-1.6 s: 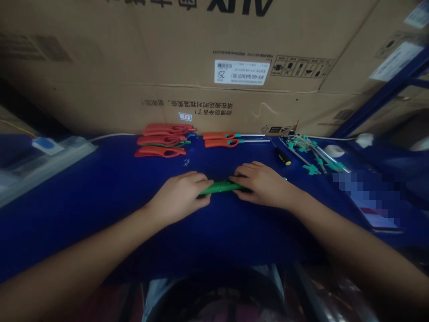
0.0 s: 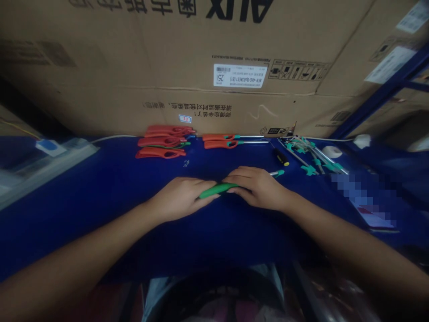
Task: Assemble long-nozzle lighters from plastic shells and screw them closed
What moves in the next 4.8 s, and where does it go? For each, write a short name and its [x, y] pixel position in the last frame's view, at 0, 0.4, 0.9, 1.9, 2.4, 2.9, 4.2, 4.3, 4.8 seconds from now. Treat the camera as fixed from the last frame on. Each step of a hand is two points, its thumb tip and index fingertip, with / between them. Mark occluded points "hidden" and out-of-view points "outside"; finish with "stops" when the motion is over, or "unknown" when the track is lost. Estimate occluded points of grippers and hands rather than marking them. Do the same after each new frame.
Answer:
green long-nozzle lighter: [220, 189] [222, 182] [222, 181] [216, 169] [220, 173] [222, 185] [227, 187] [228, 187] [227, 192]
black and yellow screwdriver: [281, 157] [281, 157] [281, 157] [281, 157] [281, 157] [281, 157] [281, 151] [283, 142] [221, 163]
left hand: [216, 197]/[216, 190] [213, 192]/[216, 181] [211, 190]/[213, 182] [201, 177]/[202, 171] [202, 180]/[204, 174] [203, 188]/[206, 183] [209, 195]/[211, 186] [210, 197]/[214, 188] [215, 203]/[217, 198]
right hand: [230, 192]/[221, 186] [238, 182]/[238, 177] [239, 184]/[247, 182] [253, 168]/[252, 155] [242, 172]/[238, 168] [237, 184]/[233, 187] [278, 154]/[283, 151] [280, 145]/[283, 142] [219, 165]/[215, 159]

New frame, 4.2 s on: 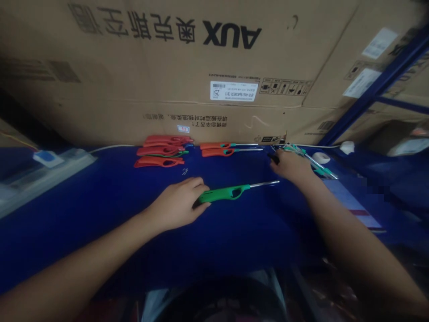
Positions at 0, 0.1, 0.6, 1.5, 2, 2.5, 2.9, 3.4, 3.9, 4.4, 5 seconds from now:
green long-nozzle lighter: [225, 193] [226, 194] [226, 199] [236, 198] [241, 202] [241, 202] [241, 202] [241, 202] [235, 204] stops
black and yellow screwdriver: [274, 158] [276, 150] [219, 171] [242, 151] [245, 165] [244, 166] [244, 166] [244, 167] [221, 178] [236, 175] [235, 178]
left hand: [208, 202]/[210, 193] [209, 204]/[212, 195] [214, 209]/[216, 205] [219, 213]/[226, 199] [223, 207]/[223, 191] [221, 203]/[221, 203] [220, 202]/[221, 203] [221, 203]/[222, 205] [222, 206]/[222, 206] [225, 219]/[228, 199] [223, 217]/[229, 203]
right hand: [272, 161]/[276, 157] [273, 153]/[276, 150] [217, 172]/[213, 166] [255, 137]/[252, 145] [255, 140]/[248, 154] [253, 143]/[246, 156] [253, 143]/[246, 156] [255, 144]/[247, 155] [225, 194]/[222, 153] [231, 189]/[234, 157] [228, 193]/[230, 161]

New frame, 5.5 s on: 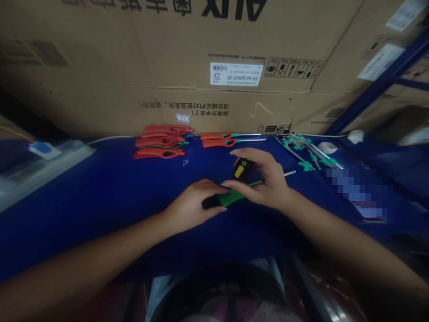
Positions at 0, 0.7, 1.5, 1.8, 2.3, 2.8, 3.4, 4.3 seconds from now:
right hand: [227, 188]/[230, 154] [231, 184]/[231, 156] [236, 172]/[234, 151] [233, 179]/[230, 151] [240, 172]/[231, 148] [242, 170]/[224, 151] [233, 175]/[232, 153] [238, 174]/[226, 147]

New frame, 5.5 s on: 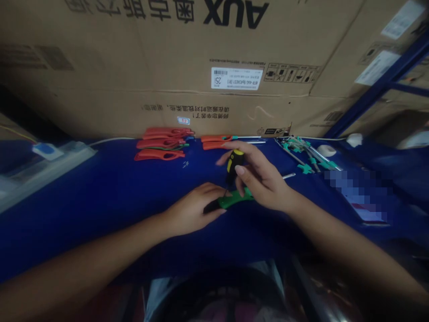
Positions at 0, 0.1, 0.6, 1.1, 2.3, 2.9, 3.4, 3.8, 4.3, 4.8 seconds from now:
black and yellow screwdriver: [234, 168] [237, 170] [241, 175] [235, 174] [243, 177] [235, 175] [241, 174] [240, 178] [235, 180] [231, 170]
right hand: [237, 172]/[225, 148] [233, 179]/[227, 155] [233, 181]/[227, 164] [243, 171]/[222, 156] [234, 184]/[224, 166] [237, 177]/[221, 157] [233, 182]/[228, 166] [230, 188]/[222, 169] [235, 182]/[222, 168] [238, 169]/[220, 154]

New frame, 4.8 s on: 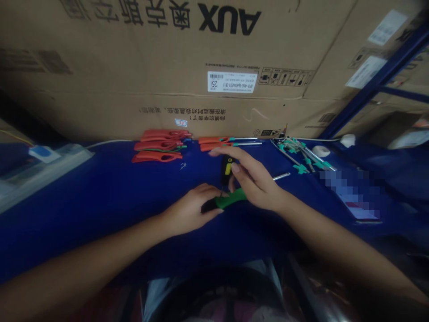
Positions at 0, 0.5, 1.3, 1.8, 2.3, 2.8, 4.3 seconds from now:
green long-nozzle lighter: [235, 197] [233, 197] [233, 196] [231, 200] [229, 193] [216, 167] [221, 138]
black and yellow screwdriver: [227, 171] [226, 176] [227, 178] [233, 181] [268, 130] [279, 149] hidden
left hand: [222, 210]/[228, 200] [222, 209]/[227, 199] [222, 208]/[227, 200] [222, 208]/[227, 199] [211, 203]/[219, 191] [199, 170]/[202, 166] [178, 135]/[173, 133]
right hand: [233, 170]/[216, 156] [226, 181]/[213, 162] [234, 175]/[214, 164] [221, 190]/[218, 173] [257, 136]/[261, 125] [277, 155]/[276, 147] [252, 165]/[248, 165]

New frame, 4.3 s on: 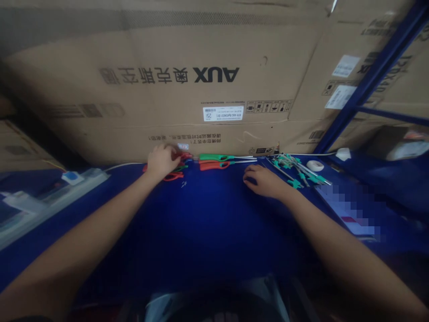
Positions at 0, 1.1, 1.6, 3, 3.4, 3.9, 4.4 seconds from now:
red lighter shell half: [177, 157] [227, 197] [220, 205] [228, 216] [226, 208] stops
red lighter shell half: [177, 155] [226, 193] [220, 199] [216, 195] [219, 193] [215, 191] [215, 191]
left hand: [180, 157]/[176, 156] [228, 203]/[225, 202] [219, 213]/[221, 191] [209, 202]/[210, 192] [209, 205]/[215, 201] [206, 204]/[212, 203] [204, 202]/[209, 203]
right hand: [246, 181]/[243, 181] [242, 189]/[234, 185] [236, 220]/[235, 211] [240, 210]/[253, 212] [236, 194]/[250, 199] [282, 173]/[286, 170] [287, 164]/[287, 164]

